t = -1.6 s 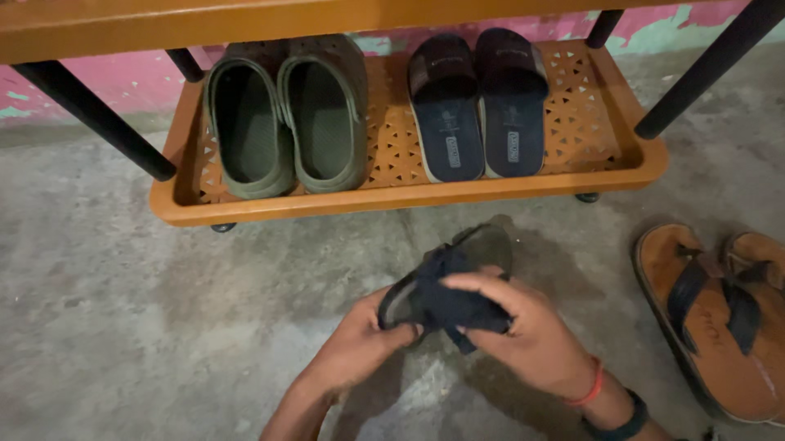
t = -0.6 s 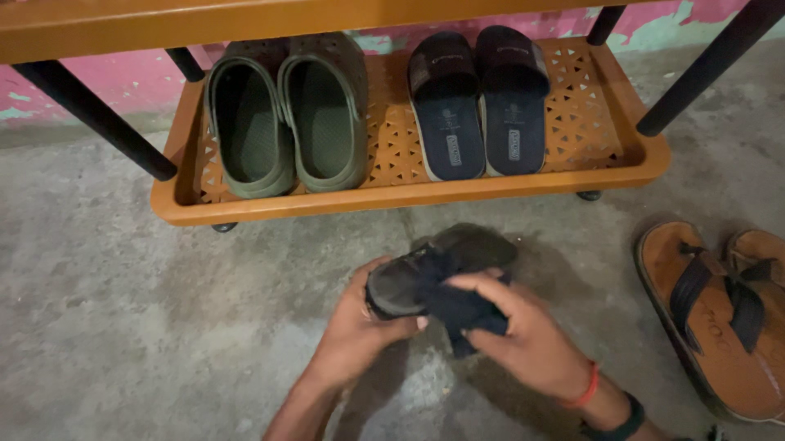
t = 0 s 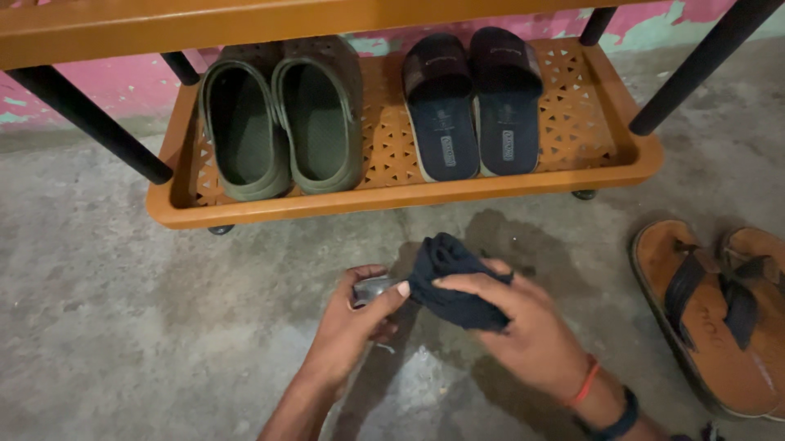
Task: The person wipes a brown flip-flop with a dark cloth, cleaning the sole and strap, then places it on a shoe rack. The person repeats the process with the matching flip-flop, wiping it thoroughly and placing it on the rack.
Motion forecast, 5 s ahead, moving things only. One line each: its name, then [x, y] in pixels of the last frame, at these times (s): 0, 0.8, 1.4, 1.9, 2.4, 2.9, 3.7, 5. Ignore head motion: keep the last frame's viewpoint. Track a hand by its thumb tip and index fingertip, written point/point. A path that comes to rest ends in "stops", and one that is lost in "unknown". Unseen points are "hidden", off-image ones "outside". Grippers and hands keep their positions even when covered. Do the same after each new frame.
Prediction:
brown flip-flop with brown straps: [423, 287] [443, 276] [434, 266] [430, 266] [434, 272] [456, 275] [454, 276] [414, 272]
dark cloth: [454, 282] [541, 245] [507, 286] [529, 255] [509, 302] [477, 292] [488, 272] [485, 288]
left hand: [404, 290]/[385, 272] [395, 278]/[387, 282] [379, 270]/[394, 303] [373, 276]/[381, 282] [369, 271]/[380, 279] [423, 299]/[420, 308] [430, 330]/[404, 252] [395, 288]/[358, 259]
right hand: [482, 323]/[456, 280] [542, 277]/[528, 236] [510, 298]/[506, 267] [535, 289]/[536, 249] [523, 313]/[501, 283] [506, 311]/[485, 275] [496, 293]/[498, 253] [487, 304]/[479, 269]

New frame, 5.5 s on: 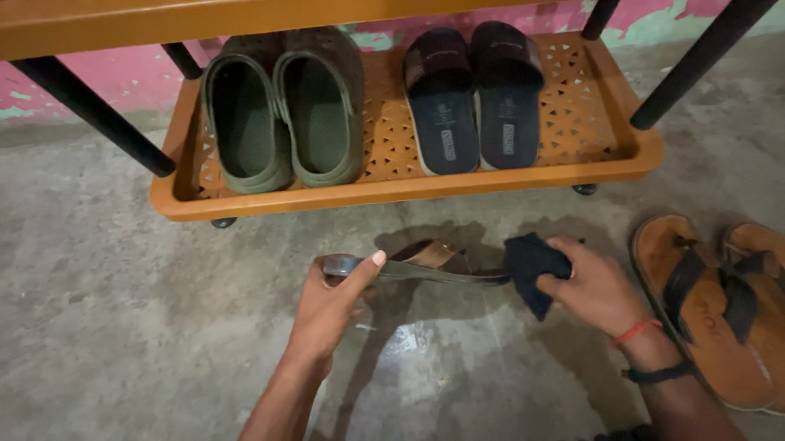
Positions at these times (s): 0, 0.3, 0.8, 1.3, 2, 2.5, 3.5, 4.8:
brown flip-flop with brown straps: [418, 265] [418, 266] [422, 273] [425, 287] [419, 280] [435, 279] [424, 279] [453, 275]
dark cloth: [534, 269] [527, 277] [539, 293] [535, 282] [512, 319] [548, 272] [522, 284] [541, 263]
left hand: [376, 258]/[357, 266] [376, 259]/[356, 265] [391, 279]/[356, 234] [394, 288]/[392, 231] [391, 291]/[366, 220] [411, 313]/[368, 202] [407, 287]/[354, 245] [392, 322]/[422, 280]
right hand: [541, 279]/[542, 249] [542, 287]/[533, 257] [548, 295]/[541, 267] [553, 298]/[540, 267] [536, 322]/[506, 293] [548, 288]/[540, 257] [522, 292]/[527, 264] [553, 281]/[546, 246]

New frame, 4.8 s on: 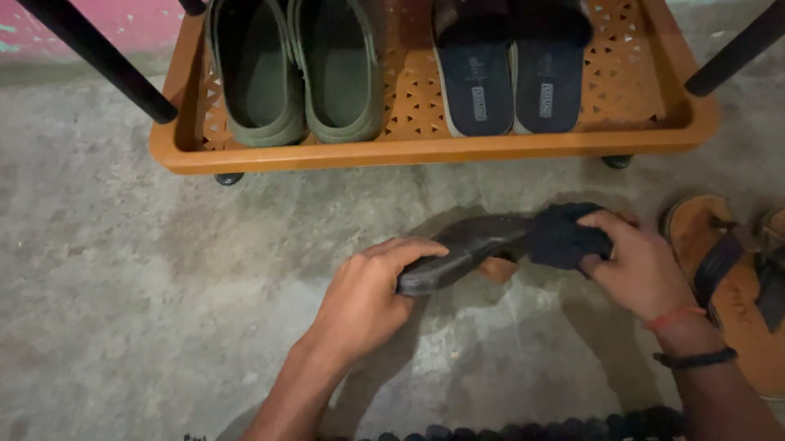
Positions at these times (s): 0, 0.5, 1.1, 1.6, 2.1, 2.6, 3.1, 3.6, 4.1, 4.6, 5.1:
brown flip-flop with brown straps: [476, 245] [474, 250] [475, 239] [469, 232] [437, 237] [448, 240] [454, 235] [462, 227] [456, 222] [462, 235] [458, 233]
dark cloth: [565, 236] [580, 221] [580, 213] [556, 222] [540, 238] [552, 242] [541, 223] [462, 285] [449, 295] [492, 253] [554, 230]
left hand: [407, 292]/[442, 250] [421, 307]/[439, 259] [410, 298]/[437, 247] [419, 280]/[424, 241] [408, 275]/[366, 206] [432, 288]/[401, 233] [436, 263]/[392, 271] [393, 232]/[398, 277] [413, 256]/[411, 262] [410, 278]/[415, 250] [394, 272]/[404, 242]
right hand: [578, 256]/[573, 218] [576, 232]/[589, 206] [571, 227]/[585, 204] [548, 232]/[564, 211] [535, 253]/[543, 221] [551, 248]/[559, 223] [549, 245]/[550, 218] [490, 299]/[486, 254] [472, 314]/[464, 268] [507, 269]/[506, 244] [551, 236]/[555, 217]

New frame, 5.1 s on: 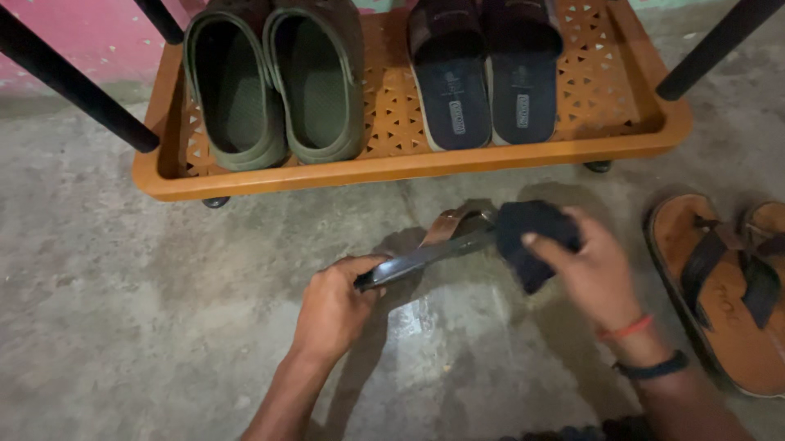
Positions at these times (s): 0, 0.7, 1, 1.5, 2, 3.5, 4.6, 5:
brown flip-flop with brown straps: [439, 247] [435, 255] [447, 255] [448, 251] [450, 254] [437, 234] [423, 250] [441, 253]
dark cloth: [534, 240] [471, 256] [551, 216] [461, 270] [471, 267] [498, 250] [494, 244] [504, 239]
left hand: [378, 289]/[387, 259] [387, 292]/[401, 259] [390, 293]/[407, 258] [398, 301]/[412, 266] [406, 303]/[418, 265] [403, 280]/[381, 225] [378, 241]/[373, 252] [427, 290]/[395, 257]
right hand: [531, 246]/[535, 227] [480, 273]/[483, 241] [547, 227]/[562, 207] [478, 297]/[475, 255] [475, 295]/[479, 258] [505, 270]/[502, 239] [497, 273]/[494, 228] [499, 270]/[498, 232]

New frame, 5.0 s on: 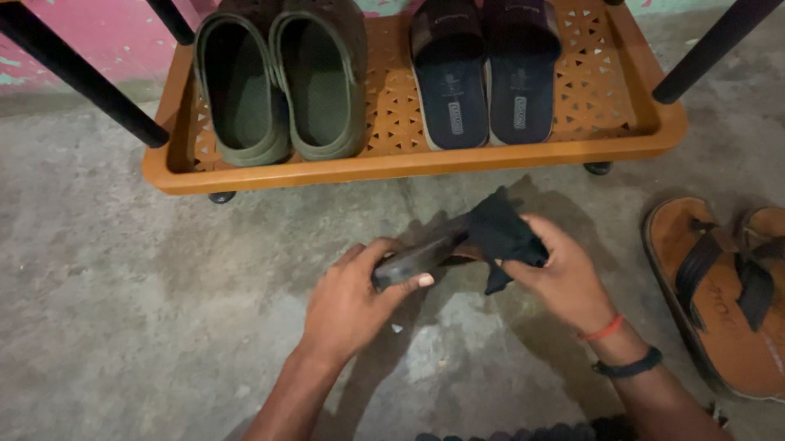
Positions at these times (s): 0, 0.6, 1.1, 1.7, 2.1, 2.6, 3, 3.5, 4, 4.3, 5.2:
brown flip-flop with brown straps: [442, 247] [444, 252] [456, 250] [441, 271] [459, 258] [453, 250] [426, 242] [425, 245] [442, 241] [446, 243] [462, 238]
dark cloth: [504, 235] [499, 229] [525, 250] [462, 254] [555, 224] [550, 224] [499, 277] [475, 289] [471, 297] [478, 305] [487, 286]
left hand: [427, 283]/[396, 251] [419, 262]/[403, 247] [409, 271]/[401, 245] [408, 294]/[416, 261] [409, 286]/[419, 254] [415, 277]/[410, 252] [384, 256]/[380, 221] [384, 261]/[376, 236] [408, 272]/[391, 249] [419, 273]/[416, 245] [454, 307]/[450, 249]
right hand: [499, 265]/[499, 228] [509, 259]/[507, 217] [545, 266]/[532, 229] [517, 277]/[487, 239] [563, 244]/[558, 206] [557, 249]/[566, 211] [507, 282]/[505, 254] [479, 282]/[474, 260] [476, 292]/[479, 261] [481, 297]/[478, 263] [487, 281]/[473, 264]

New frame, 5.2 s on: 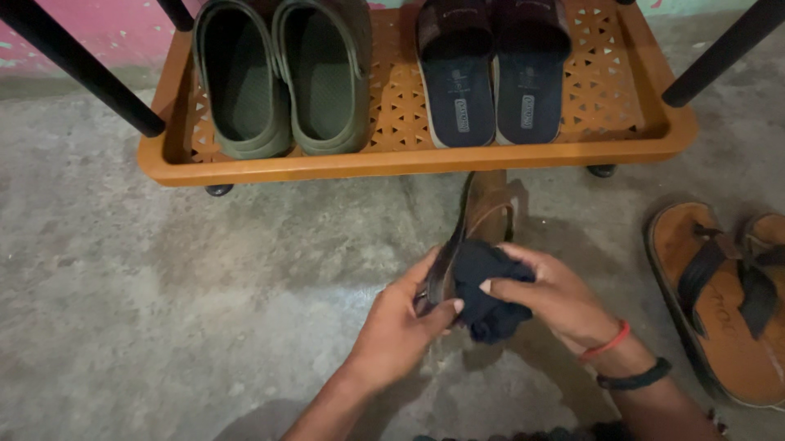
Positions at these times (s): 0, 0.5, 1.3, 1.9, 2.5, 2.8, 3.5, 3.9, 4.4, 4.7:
brown flip-flop with brown straps: [469, 240] [480, 251] [483, 246] [458, 238] [471, 235] [481, 236] [458, 255] [453, 252] [448, 274] [464, 276]
dark cloth: [492, 289] [506, 262] [501, 271] [458, 290] [450, 284] [468, 280] [494, 253] [508, 256] [499, 283] [530, 230]
left hand: [459, 310]/[455, 251] [475, 328]/[465, 254] [466, 324]/[460, 253] [428, 292]/[424, 238] [425, 302]/[431, 233] [429, 311]/[431, 248] [414, 295]/[433, 260] [379, 303]/[403, 256] [401, 329]/[388, 244] [400, 330]/[386, 251]
right hand: [492, 284]/[477, 266] [495, 270]/[487, 242] [496, 279]/[488, 249] [469, 313]/[460, 260] [467, 316]/[454, 259] [470, 308]/[466, 250] [507, 290]/[495, 241] [521, 276]/[516, 224] [518, 293]/[491, 255] [533, 270]/[535, 241]

